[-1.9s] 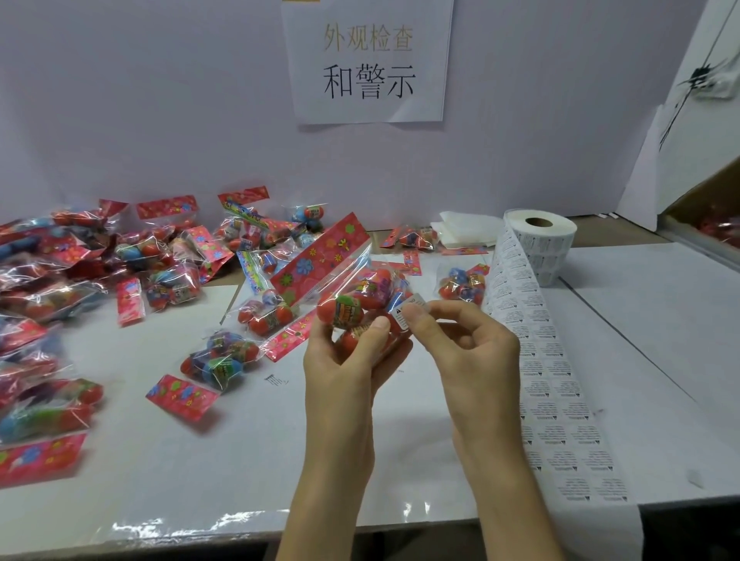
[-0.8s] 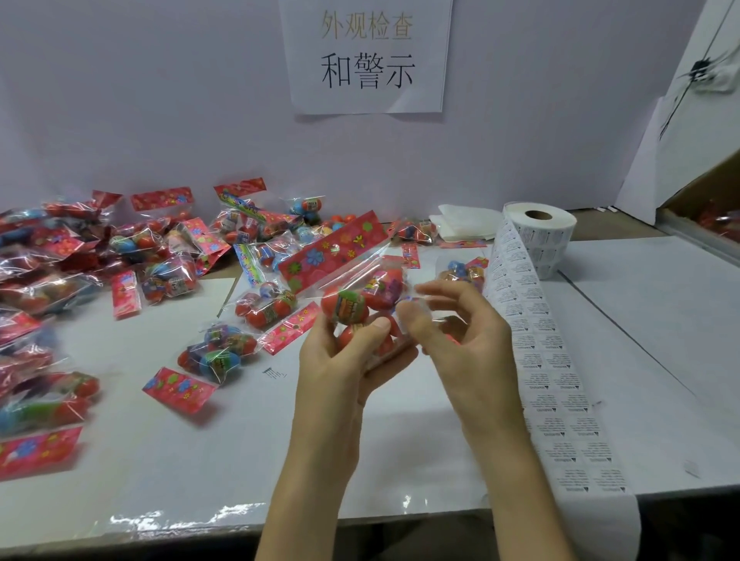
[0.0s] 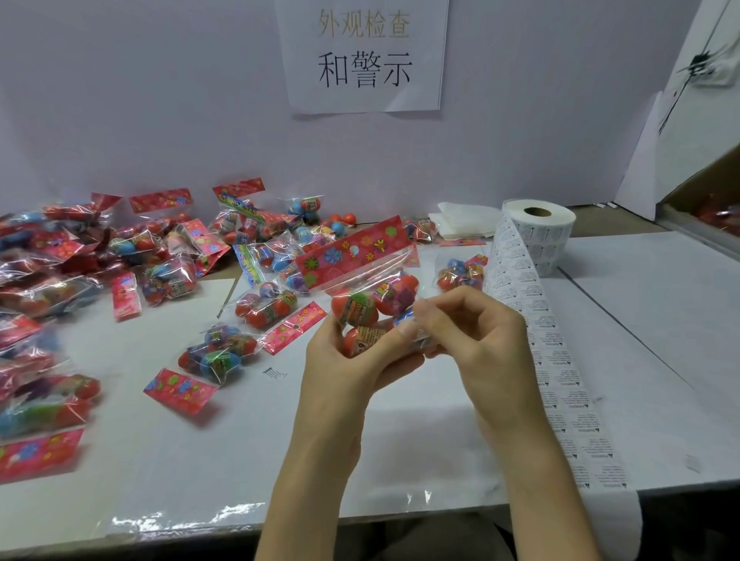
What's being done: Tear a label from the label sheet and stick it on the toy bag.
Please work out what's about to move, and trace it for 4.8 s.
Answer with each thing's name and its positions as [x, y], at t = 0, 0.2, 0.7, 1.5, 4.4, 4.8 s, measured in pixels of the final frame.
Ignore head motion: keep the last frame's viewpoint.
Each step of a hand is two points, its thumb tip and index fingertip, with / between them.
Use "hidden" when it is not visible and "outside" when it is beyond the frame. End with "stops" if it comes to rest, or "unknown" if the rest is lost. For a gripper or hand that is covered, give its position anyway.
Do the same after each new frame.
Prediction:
small white warning label: [416, 329] [413, 324] [409, 325] [405, 342] hidden hidden
left hand: [426, 328]/[395, 299] [410, 325]/[391, 297] [417, 316]/[386, 296] [394, 317]/[377, 302] [438, 343]/[426, 327] [414, 361]/[417, 350]
right hand: [413, 304]/[415, 313] [418, 299]/[413, 307] [414, 306]/[407, 300] [409, 318]/[405, 325] [603, 255]/[587, 254] [547, 316]/[561, 299]

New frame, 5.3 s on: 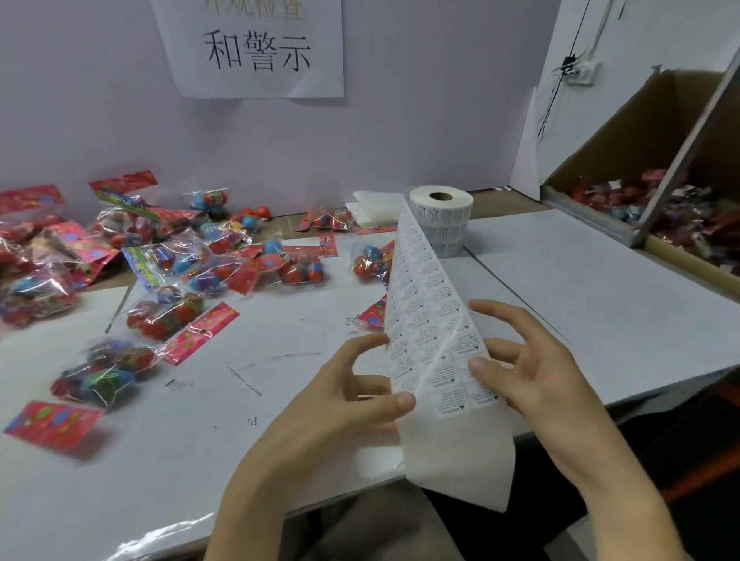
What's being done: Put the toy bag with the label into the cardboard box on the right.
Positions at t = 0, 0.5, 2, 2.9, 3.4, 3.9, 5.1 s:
long strip of white labels: [439, 353] [443, 349] [446, 356] [421, 379] stops
small white warning label: hidden [456, 394] [507, 354] [339, 338] [314, 287] [331, 316] [340, 282]
left hand: [409, 397]/[391, 339] [415, 402]/[420, 328] [444, 446]/[446, 354] [337, 306]/[359, 350] [315, 292]/[331, 286] [311, 297]/[312, 281] [345, 322]/[334, 271]
right hand: [468, 359]/[471, 304] [444, 423]/[458, 386] [501, 353]/[506, 352] [332, 353]/[330, 244] [349, 289]/[346, 278] [340, 309]/[346, 313] [342, 279]/[345, 274]

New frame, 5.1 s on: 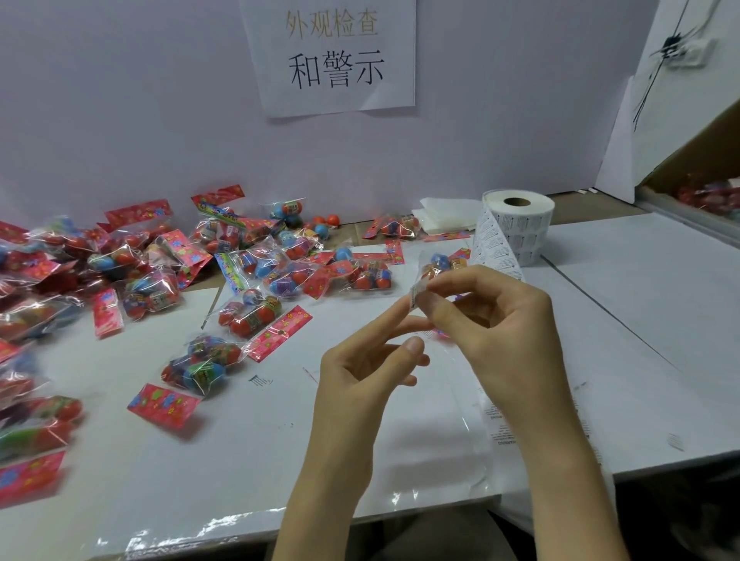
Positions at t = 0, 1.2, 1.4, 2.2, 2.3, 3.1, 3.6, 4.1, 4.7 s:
small white warning label: [417, 294] [475, 250] [484, 247] [479, 232] [476, 231] [462, 238] [457, 246] [441, 250] [436, 249]
clear bag of red and blue toy eggs with red header: [331, 272] [331, 254] [366, 257] [430, 310] [426, 311] [433, 328] [440, 352] [425, 349] [425, 361]
left hand: [422, 335]/[413, 282] [339, 255]/[328, 255] [350, 230]/[348, 231] [440, 340]/[403, 292] [455, 349]/[404, 295] [450, 348]/[437, 333] [444, 362]/[421, 323] [434, 363]/[410, 327] [396, 321]/[417, 337]
right hand: [419, 291]/[423, 286] [496, 269]/[487, 261] [499, 267]/[492, 256] [465, 285]/[479, 235] [459, 287]/[474, 234] [432, 297]/[463, 237] [433, 297]/[461, 243] [423, 323]/[445, 256] [418, 316]/[442, 251]

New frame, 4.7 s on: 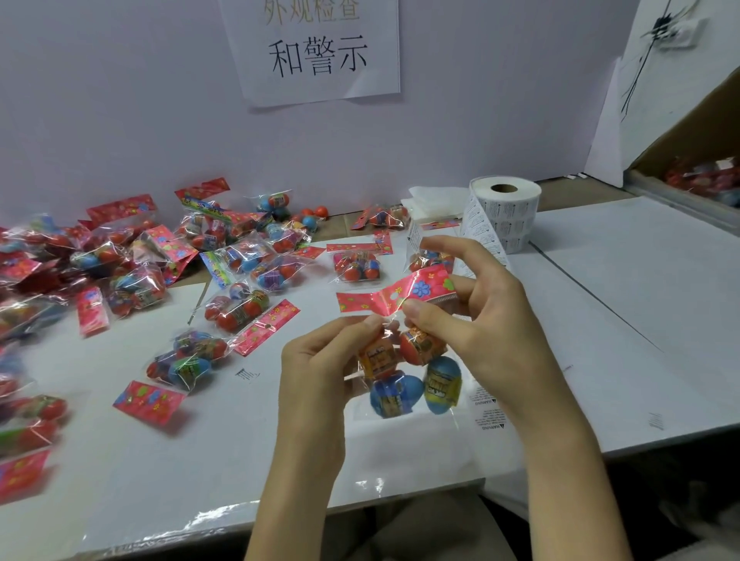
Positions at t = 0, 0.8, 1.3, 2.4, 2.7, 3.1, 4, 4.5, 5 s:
small white warning label: [415, 236] [422, 236] [420, 240] [414, 233] [394, 261] [363, 278] [361, 291] [364, 320] [358, 327]
clear bag of red and blue toy eggs with red header: [406, 349] [409, 343] [407, 344] [324, 296] [304, 289] [298, 287] [311, 287] [311, 299] [307, 302]
left hand: [377, 310]/[398, 325] [366, 311]/[400, 308] [363, 312]/[398, 312] [330, 302]/[357, 284] [325, 296]/[327, 269] [321, 297]/[317, 266] [334, 307]/[326, 272] [365, 329]/[341, 296] [354, 325]/[327, 295]
right hand: [399, 304]/[421, 238] [413, 310]/[428, 245] [410, 309]/[424, 242] [461, 247]/[417, 244] [401, 269]/[398, 275] [364, 283]/[362, 288] [341, 288]/[372, 296] [355, 305]/[366, 299] [356, 306]/[363, 301]

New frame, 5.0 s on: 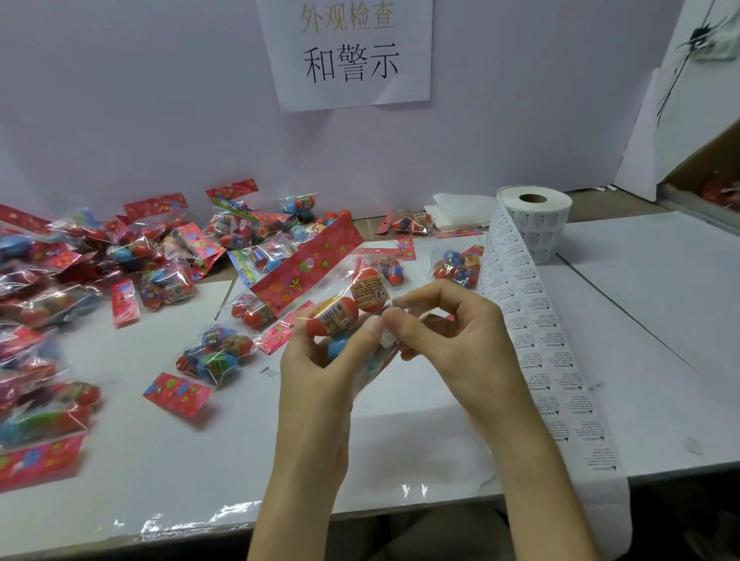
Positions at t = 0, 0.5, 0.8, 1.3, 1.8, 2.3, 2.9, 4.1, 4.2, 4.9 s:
small white warning label: [388, 332] [383, 329] [385, 329] [394, 338] [388, 331] [386, 337] [397, 365] [412, 388] [422, 408] [443, 375]
clear bag of red and blue toy eggs with red header: [339, 304] [336, 305] [339, 304] [352, 305] [344, 307] [348, 307] [365, 333] [386, 339] [404, 357] [445, 324]
left hand: [387, 330]/[357, 298] [371, 318]/[345, 299] [378, 316]/[352, 299] [398, 359]/[358, 311] [375, 323]/[354, 307] [399, 351]/[352, 306] [382, 348]/[380, 335] [378, 328]/[394, 334] [402, 343]/[411, 335] unknown
right hand: [388, 311]/[393, 306] [378, 320]/[390, 309] [383, 315]/[391, 306] [399, 308]/[401, 324] [395, 314]/[394, 315] [396, 318]/[397, 320] [393, 334]/[392, 327] [440, 304]/[431, 271] [441, 308]/[432, 282] [464, 292]/[464, 296]

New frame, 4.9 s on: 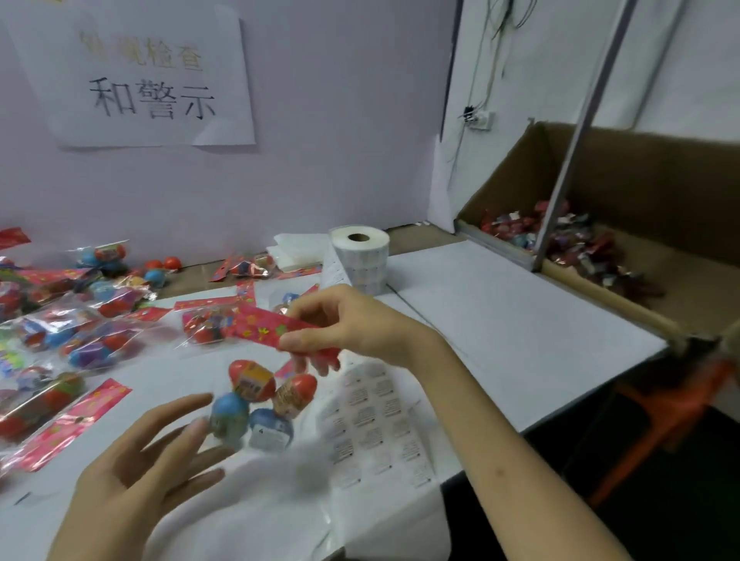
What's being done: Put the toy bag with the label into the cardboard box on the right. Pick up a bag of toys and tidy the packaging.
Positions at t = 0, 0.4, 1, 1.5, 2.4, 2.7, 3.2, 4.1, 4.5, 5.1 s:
clear bag of multicolored toy eggs with red header: [291, 302] [291, 302] [291, 302] [284, 308] [142, 371] [145, 392] [150, 423] [211, 396] [216, 401] [196, 409]

